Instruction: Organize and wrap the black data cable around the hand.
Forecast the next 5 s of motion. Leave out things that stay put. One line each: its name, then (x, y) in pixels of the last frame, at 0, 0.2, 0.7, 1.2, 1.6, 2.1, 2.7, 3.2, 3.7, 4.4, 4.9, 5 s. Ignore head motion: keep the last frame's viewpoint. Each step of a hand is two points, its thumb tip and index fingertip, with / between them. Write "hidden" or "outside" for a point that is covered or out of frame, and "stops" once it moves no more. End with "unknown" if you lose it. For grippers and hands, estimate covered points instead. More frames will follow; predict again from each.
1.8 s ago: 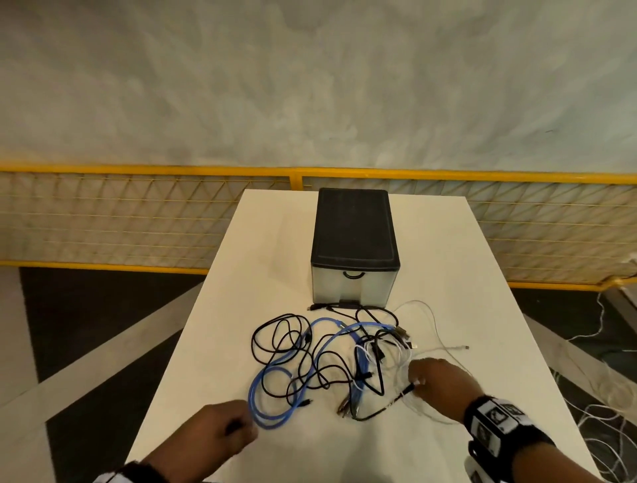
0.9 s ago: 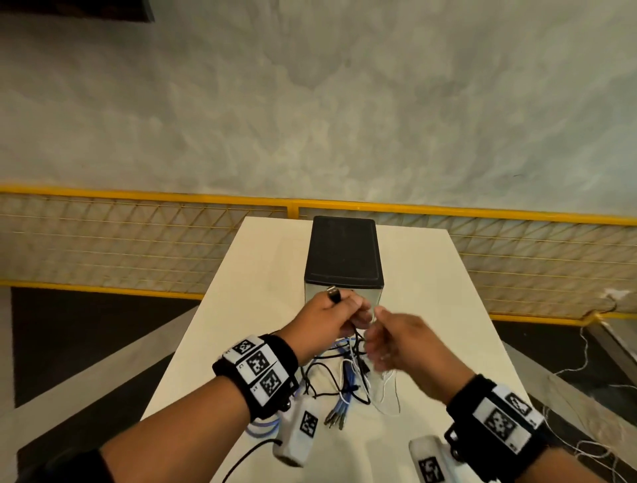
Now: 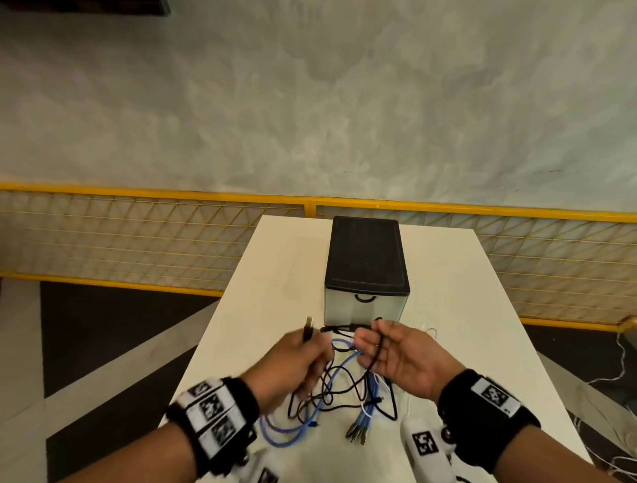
black USB cable: (343, 383) (355, 369) (371, 395) (379, 402) (373, 395) (356, 361) (372, 416) (367, 431) (355, 419) (363, 430) (353, 415) (343, 435)
left hand: (328, 337)/(329, 358) (378, 328)/(367, 337) (350, 474)/(345, 476) (388, 356)/(378, 361) (358, 478)/(347, 480) (374, 370)/(364, 368) outside (375, 392)/(369, 392) outside/(341, 482) (372, 387)/(366, 386) (358, 477)/(353, 481) (364, 407)/(353, 421)
right hand: (378, 324)/(373, 326) (372, 327)/(352, 327) (387, 330)/(374, 333) (371, 343)/(349, 341) (382, 333)/(371, 336) (367, 352)/(357, 355) (379, 345)/(370, 346) (365, 362)/(361, 372) (359, 365)/(348, 367) (368, 351)/(355, 362) (370, 354)/(359, 355) (363, 358)/(353, 360)

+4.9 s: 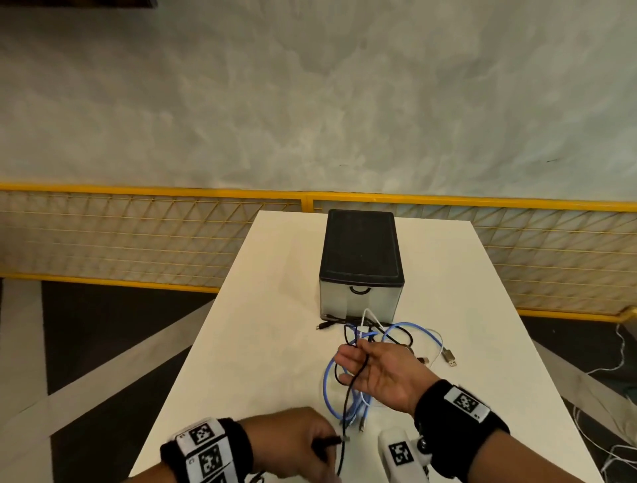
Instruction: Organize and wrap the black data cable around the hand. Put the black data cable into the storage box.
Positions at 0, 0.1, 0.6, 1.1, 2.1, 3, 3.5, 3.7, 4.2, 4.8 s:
black USB cable: (346, 403) (336, 423) (333, 427) (298, 404) (302, 371) (323, 392) (322, 393) (340, 367) (333, 377) (288, 423)
thick black data cable: (393, 332) (393, 332) (393, 332) (393, 332) (369, 346) (380, 277) (376, 291) (381, 281) (366, 292) (365, 376)
left hand: (349, 463)/(344, 467) (356, 395)/(344, 409) (357, 411)/(345, 411) (321, 305)/(338, 337) (329, 290)/(348, 319) (371, 318)/(374, 323) (362, 312)/(367, 331) (356, 291)/(377, 305) (355, 286)/(373, 295) (328, 341)/(330, 365)
right hand: (363, 344)/(353, 345) (356, 348)/(346, 350) (348, 368)/(339, 374) (384, 476)/(373, 481) (381, 350)/(384, 342) (377, 302)/(383, 305) (378, 299)/(379, 302) (371, 311)/(373, 303) (376, 309)/(371, 312) (382, 296)/(375, 296)

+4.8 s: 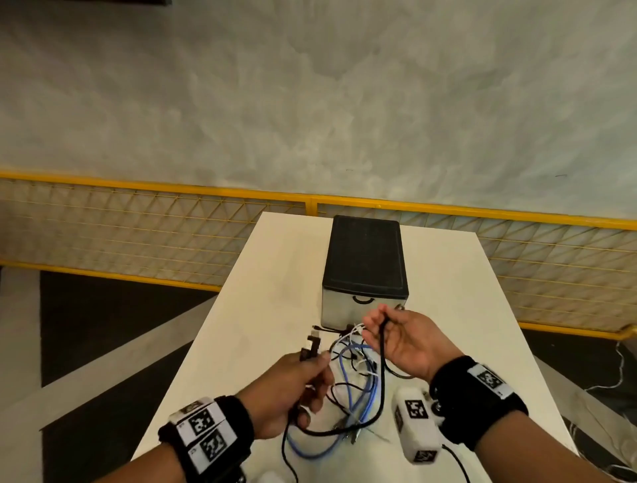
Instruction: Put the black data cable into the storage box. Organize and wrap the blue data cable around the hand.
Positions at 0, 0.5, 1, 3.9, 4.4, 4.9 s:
black USB cable: (287, 438) (324, 435) (258, 454) (301, 415) (317, 420) (321, 386)
thick black data cable: (376, 408) (385, 433) (332, 410) (314, 435) (327, 424) (325, 383)
thin black data cable: (345, 381) (345, 381) (345, 381) (345, 381) (345, 381) (363, 365)
left hand: (330, 355)/(332, 380) (380, 369)/(377, 367) (319, 385)/(311, 385) (337, 339)/(343, 350) (354, 317)/(367, 353) (327, 291)/(361, 341)
right hand: (386, 309)/(379, 309) (382, 315)/(369, 316) (375, 314)/(368, 312) unknown

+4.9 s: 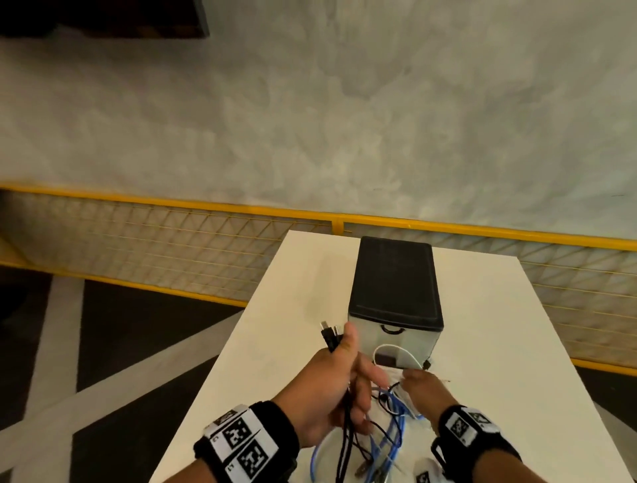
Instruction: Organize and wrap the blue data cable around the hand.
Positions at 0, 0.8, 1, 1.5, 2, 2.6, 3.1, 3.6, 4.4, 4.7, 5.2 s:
black USB cable: (343, 433) (379, 399) (378, 411) (370, 399) (331, 426) (347, 424) (396, 428) (324, 476) outside outside outside
thick black data cable: (348, 438) (384, 405) (383, 417) (375, 404) (325, 417) (350, 419) (400, 425) (326, 473) outside outside outside
thin black data cable: (390, 403) (410, 434) (403, 442) (388, 399) (395, 403) (408, 367) (452, 436) (403, 421) (428, 459) outside outside
left hand: (352, 323)/(390, 382) (416, 321)/(437, 331) (407, 323)/(431, 329) (381, 308)/(409, 321) (357, 417)/(352, 465) (365, 315)/(381, 333) (433, 455)/(422, 463) (360, 476)/(353, 464) outside (371, 406)/(368, 413) outside
right hand: (403, 385)/(399, 377) (407, 351)/(415, 351) (407, 358)/(409, 352) (407, 372)/(395, 405) (402, 327)/(395, 333) (406, 350)/(393, 369) (435, 341)/(406, 360) (441, 343)/(428, 355) (426, 357)/(416, 356) (401, 362)/(383, 361) (377, 411)/(368, 422)

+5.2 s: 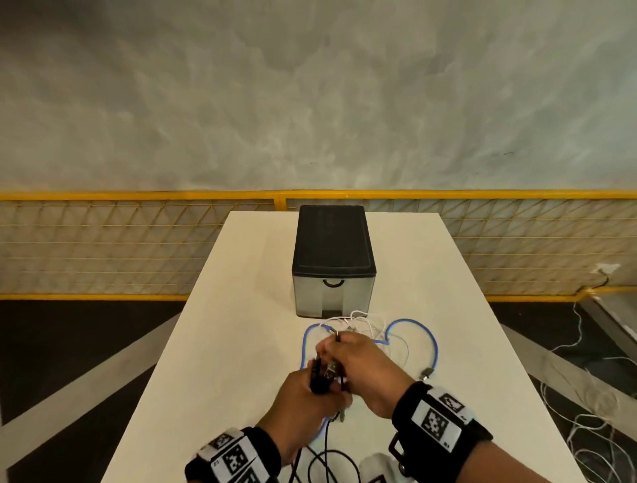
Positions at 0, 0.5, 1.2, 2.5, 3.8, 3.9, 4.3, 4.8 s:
black USB cable: (301, 448) (266, 432) (281, 426) (322, 391) (305, 444) (295, 429) (298, 418) (288, 440)
thick black data cable: (297, 458) (271, 443) (301, 425) (325, 396) (311, 437) (299, 421) (295, 429) (291, 434)
thin black data cable: (328, 428) (287, 458) (363, 426) (348, 439) outside outside (352, 462) (333, 477)
blue data cable: (378, 339) (378, 339) (371, 343) (345, 360) (358, 379) (362, 387) (324, 394) (331, 387)
left hand: (348, 401)/(342, 400) (284, 336)/(293, 375) (324, 352)/(341, 372) (341, 302)/(359, 322) outside/(322, 471) (327, 454)/(310, 442) (352, 343)/(353, 338) (311, 479)/(304, 470)
right hand: (322, 345)/(316, 356) (393, 449)/(373, 474) (423, 379)/(416, 370) (359, 339)/(343, 369) (377, 287)/(361, 293) (377, 290)/(362, 297) (347, 311)/(313, 319) (344, 299)/(324, 304)

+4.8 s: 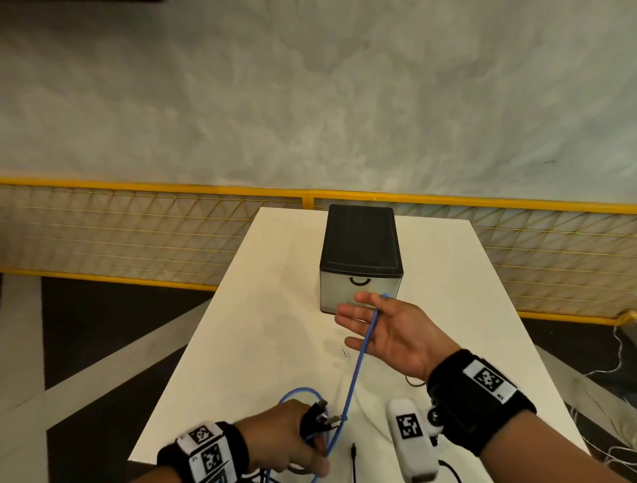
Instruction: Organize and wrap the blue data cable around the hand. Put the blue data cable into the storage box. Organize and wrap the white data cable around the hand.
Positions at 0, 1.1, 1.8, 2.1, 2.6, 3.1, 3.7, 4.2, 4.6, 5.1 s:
black USB cable: (312, 423) (281, 409) (308, 436) (299, 381) (313, 380) (313, 355) (331, 353) (346, 359) (346, 359) (302, 413)
thick black data cable: (315, 418) (281, 423) (306, 446) (306, 401) (315, 389) (313, 365) (330, 363) (344, 372) (345, 373) (299, 427)
thin black data cable: (353, 463) (293, 448) (310, 434) (318, 427) (325, 406) (316, 378) (327, 361) (342, 372) (337, 375) (296, 425)
blue data cable: (355, 378) (354, 422) (375, 449) (352, 407) (330, 402) (324, 367) (344, 369) (357, 382) (358, 383) (313, 428)
white data cable: (409, 337) (409, 337) (409, 337) (409, 337) (409, 337) (366, 336) (379, 280) (406, 328) (380, 323) (380, 355)
left hand: (332, 463)/(326, 453) (324, 347)/(312, 355) (365, 403)/(352, 401) (333, 300)/(338, 317) (337, 287)/(339, 323) (338, 281)/(340, 313) (376, 286)/(386, 300) (384, 287)/(398, 312) (363, 274)/(376, 301) (343, 338)/(346, 364)
right hand: (372, 295)/(352, 298) (370, 332)/(370, 334) (389, 375)/(392, 379) (409, 471)/(403, 475) (391, 346)/(385, 352) (390, 332)/(386, 331) (386, 281)/(376, 281) (382, 283)/(377, 277) (365, 340)/(354, 373) (402, 304)/(392, 304)

